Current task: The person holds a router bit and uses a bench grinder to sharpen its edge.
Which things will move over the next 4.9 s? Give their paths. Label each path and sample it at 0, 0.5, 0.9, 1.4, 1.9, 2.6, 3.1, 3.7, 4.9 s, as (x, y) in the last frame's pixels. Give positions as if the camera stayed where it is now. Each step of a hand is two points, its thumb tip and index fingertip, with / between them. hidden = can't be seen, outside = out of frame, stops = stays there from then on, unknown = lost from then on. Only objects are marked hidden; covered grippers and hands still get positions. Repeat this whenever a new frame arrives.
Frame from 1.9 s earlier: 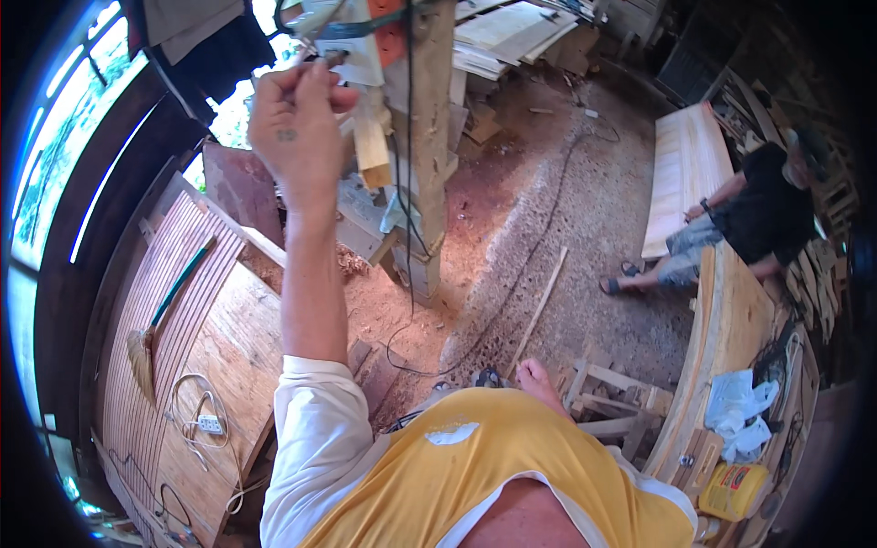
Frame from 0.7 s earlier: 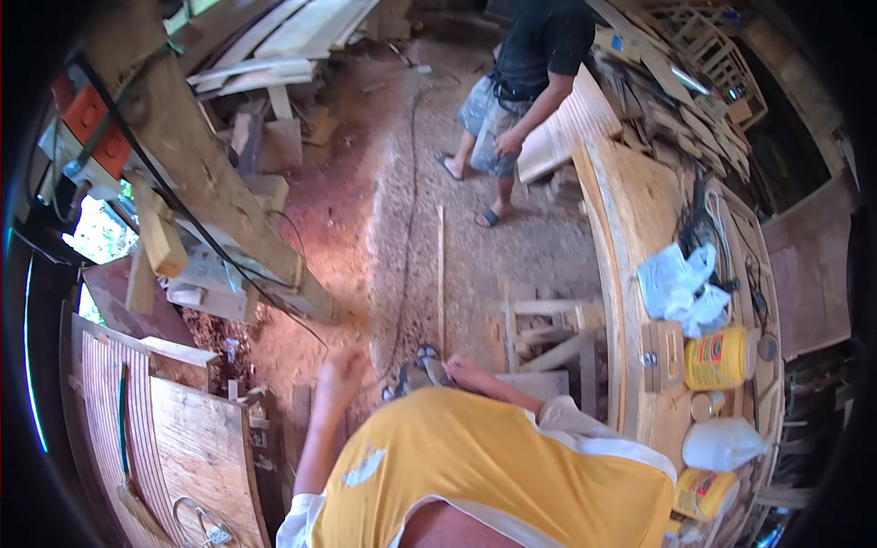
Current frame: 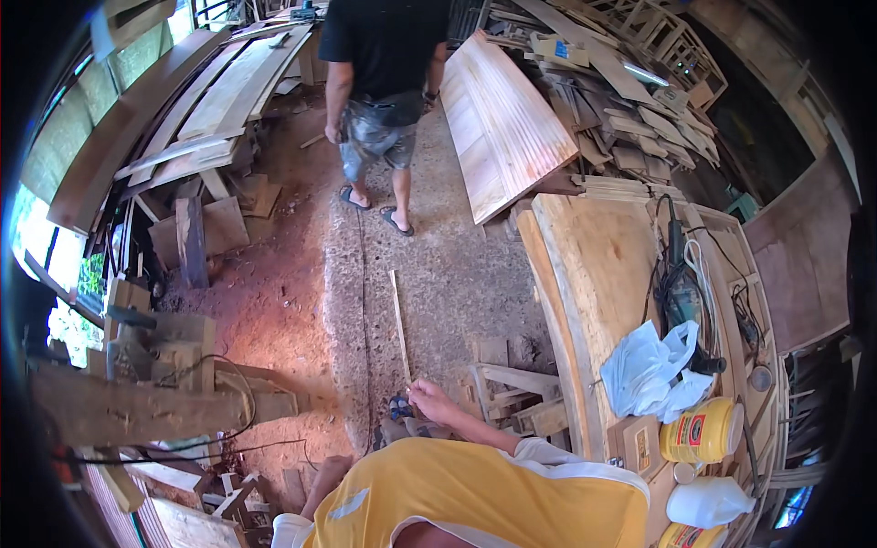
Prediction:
small metal router bit: (407, 389) (398, 370) (370, 326) (333, 301) (321, 254) (287, 275) (261, 240) (187, 270) (111, 280)
left hand: (347, 461)/(347, 464) (327, 398)/(329, 401) (301, 363)/(301, 363) (276, 351)/(277, 351) (256, 317)/(253, 318) (271, 359)/(269, 363) (266, 349)/(268, 356) (229, 389)/(229, 391) (189, 415)/(194, 448)
right hand: (407, 391)/(408, 397) (400, 367)/(402, 374) (369, 327)/(372, 335) (333, 301)/(337, 307) (320, 255)/(325, 259) (285, 275)/(290, 278) (261, 238)/(264, 240) (189, 267)/(193, 269) (113, 276)/(116, 277)

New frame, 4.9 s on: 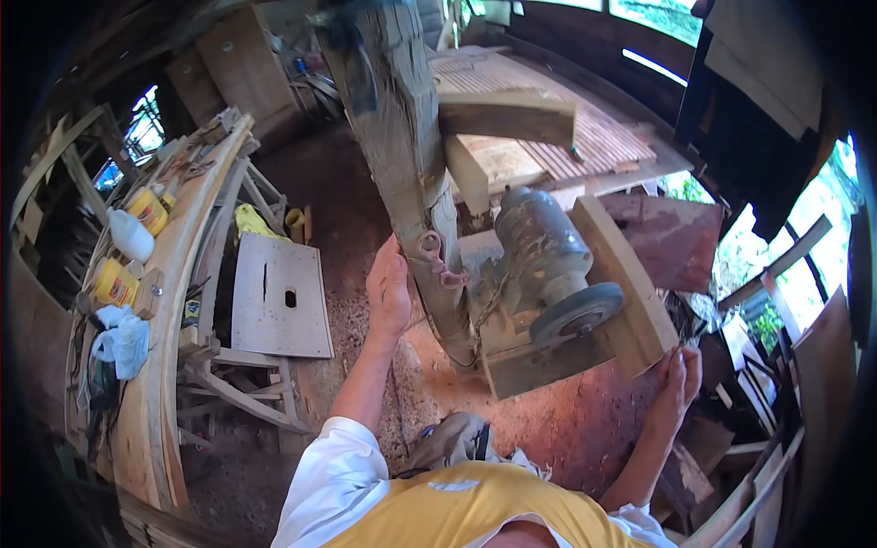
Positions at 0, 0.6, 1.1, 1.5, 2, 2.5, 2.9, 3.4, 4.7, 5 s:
small metal router bit: (681, 344) (696, 364) (697, 377) (668, 327) (658, 308) (654, 316) (653, 323) (651, 312) (645, 367) (628, 366)
left hand: (398, 259)/(403, 234) (386, 269)/(389, 258) (584, 259)/(577, 242) (589, 256)/(593, 236) (574, 240)/(576, 231) (561, 262)/(560, 253) (550, 276)/(540, 269) (663, 233)/(657, 212) (643, 389)/(647, 365) (627, 378)/(627, 371)
right hand: (681, 351)/(677, 355) (697, 371)/(693, 373) (698, 382)/(694, 381) (669, 333)/(666, 337) (661, 313)/(660, 316) (655, 320)/(655, 323) (655, 327)/(653, 331) (653, 317)/(652, 320) (646, 376)/(642, 375) (635, 375)/(627, 379)

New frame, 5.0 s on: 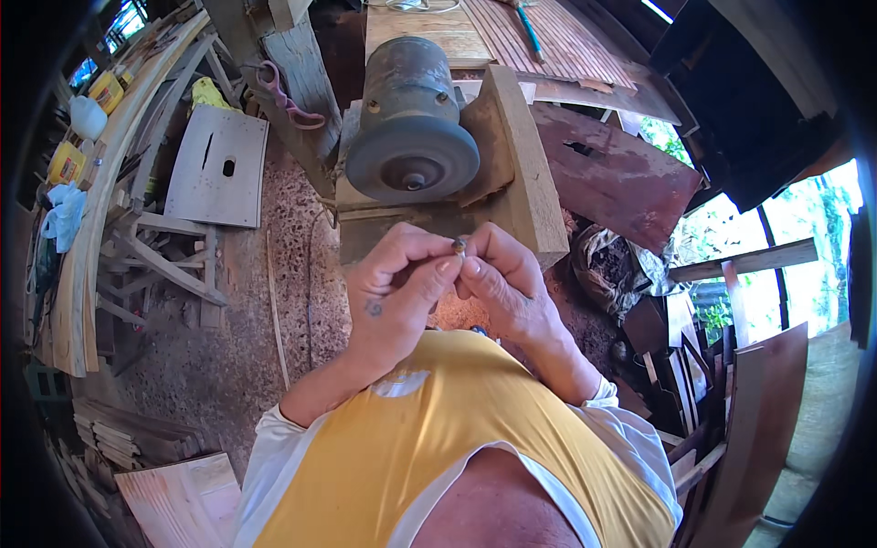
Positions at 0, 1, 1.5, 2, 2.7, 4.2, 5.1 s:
small metal router bit: (459, 248) (495, 237) (499, 161) (484, 153) (477, 150) (472, 153) (470, 150)
left hand: (451, 263)/(455, 254) (492, 258)/(493, 247) (545, 210)/(506, 170) (549, 204)/(494, 167) (538, 192)/(484, 161) (534, 193)/(479, 165) (536, 193)/(477, 165)
right hand: (466, 264)/(462, 269) (511, 254)/(511, 252) (519, 174)/(522, 169) (502, 168)/(503, 167) (493, 155)/(501, 161) (489, 169)/(497, 163) (482, 161)/(494, 162)

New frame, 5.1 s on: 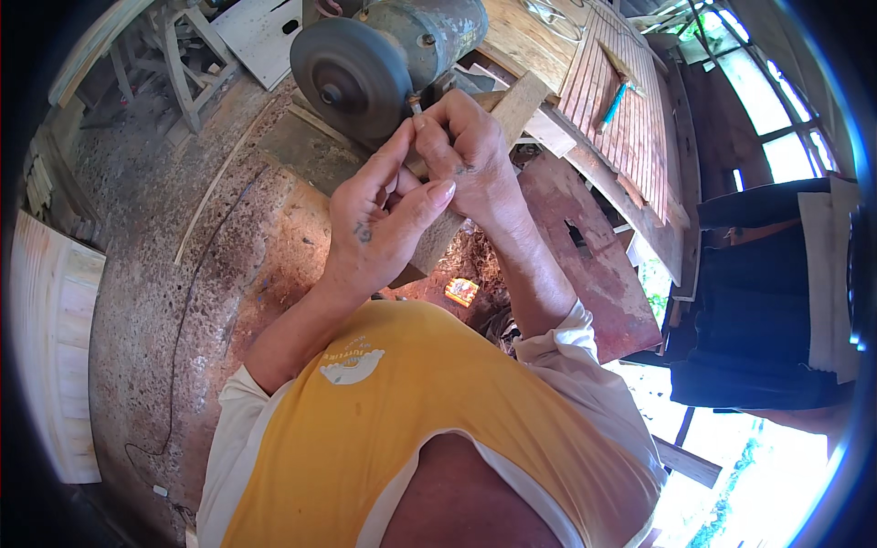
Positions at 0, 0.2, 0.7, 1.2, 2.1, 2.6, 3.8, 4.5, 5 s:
small metal router bit: (415, 104) (415, 106) (437, 103) (483, 147) (543, 235) (549, 262) (547, 287) (512, 164) (425, 98)
left hand: (444, 189)/(414, 125) (443, 190)/(411, 125) (443, 203)/(418, 134) (485, 229)/(485, 143) (512, 299)/(561, 237) (511, 316)/(562, 263) (546, 286)/(556, 286) (511, 209)/(508, 166) (449, 176)/(429, 116)
right hand: (421, 124)/(435, 136) (419, 126)/(433, 139) (441, 124)/(443, 140) (502, 170)/(467, 167) (552, 248)/(526, 251) (559, 273)/(535, 276) (548, 294)/(527, 292) (518, 183)/(517, 192) (436, 117)/(448, 128)

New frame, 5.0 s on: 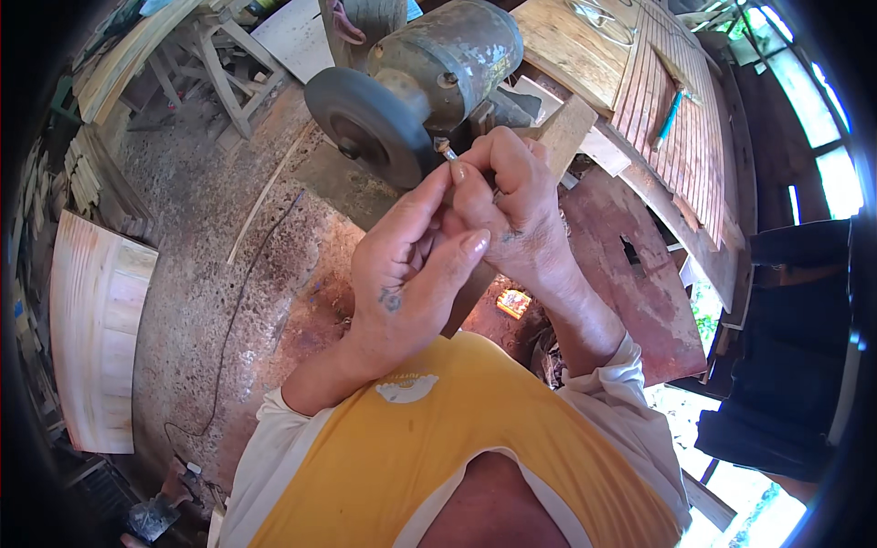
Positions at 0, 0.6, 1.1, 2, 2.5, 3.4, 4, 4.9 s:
small metal router bit: (447, 151) (440, 151) (435, 150) (435, 151) (435, 151) (433, 151) (499, 211) (595, 313)
left hand: (472, 241)/(454, 170) (467, 248)/(451, 172) (464, 246)/(445, 172) (468, 249)/(447, 171) (469, 251)/(445, 174) (467, 251)/(444, 172) (482, 255)/(479, 199) (589, 320)/(594, 317)
right hand: (460, 172)/(474, 182) (453, 188)/(467, 187) (449, 199)/(468, 191) (446, 198)/(469, 188) (445, 194)/(466, 185) (447, 201)/(468, 186) (513, 231)/(499, 242) (596, 320)/(578, 320)

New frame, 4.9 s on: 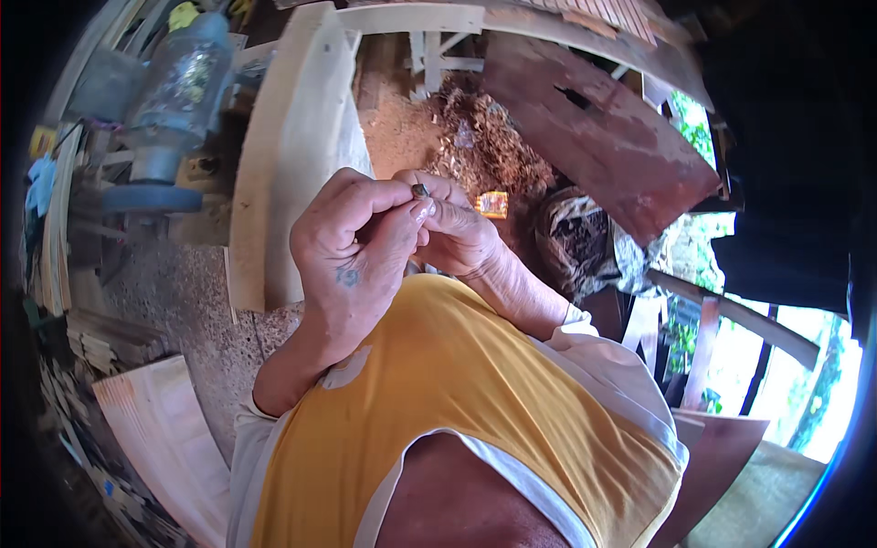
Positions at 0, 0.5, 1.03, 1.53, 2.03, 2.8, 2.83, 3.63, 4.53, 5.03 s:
small metal router bit: (421, 192) (478, 196) (485, 197) (520, 240) (516, 232) (269, 138) (251, 148) (176, 187) stops
left hand: (414, 206)/(413, 199) (474, 203)/(479, 202) (480, 201)/(480, 203) (515, 241)/(515, 245) (510, 235)/(511, 239) (295, 181)/(272, 142) (278, 187)/(257, 151) (204, 244)/(191, 188) (201, 248)/(193, 186) (199, 253)/(195, 186)
right hand: (429, 200)/(414, 212) (483, 205)/(471, 210) (493, 208)/(475, 215) (524, 248)/(507, 251) (524, 242)/(503, 245) (288, 160)/(303, 161) (273, 161)/(288, 162) (198, 197)/(209, 191) stops

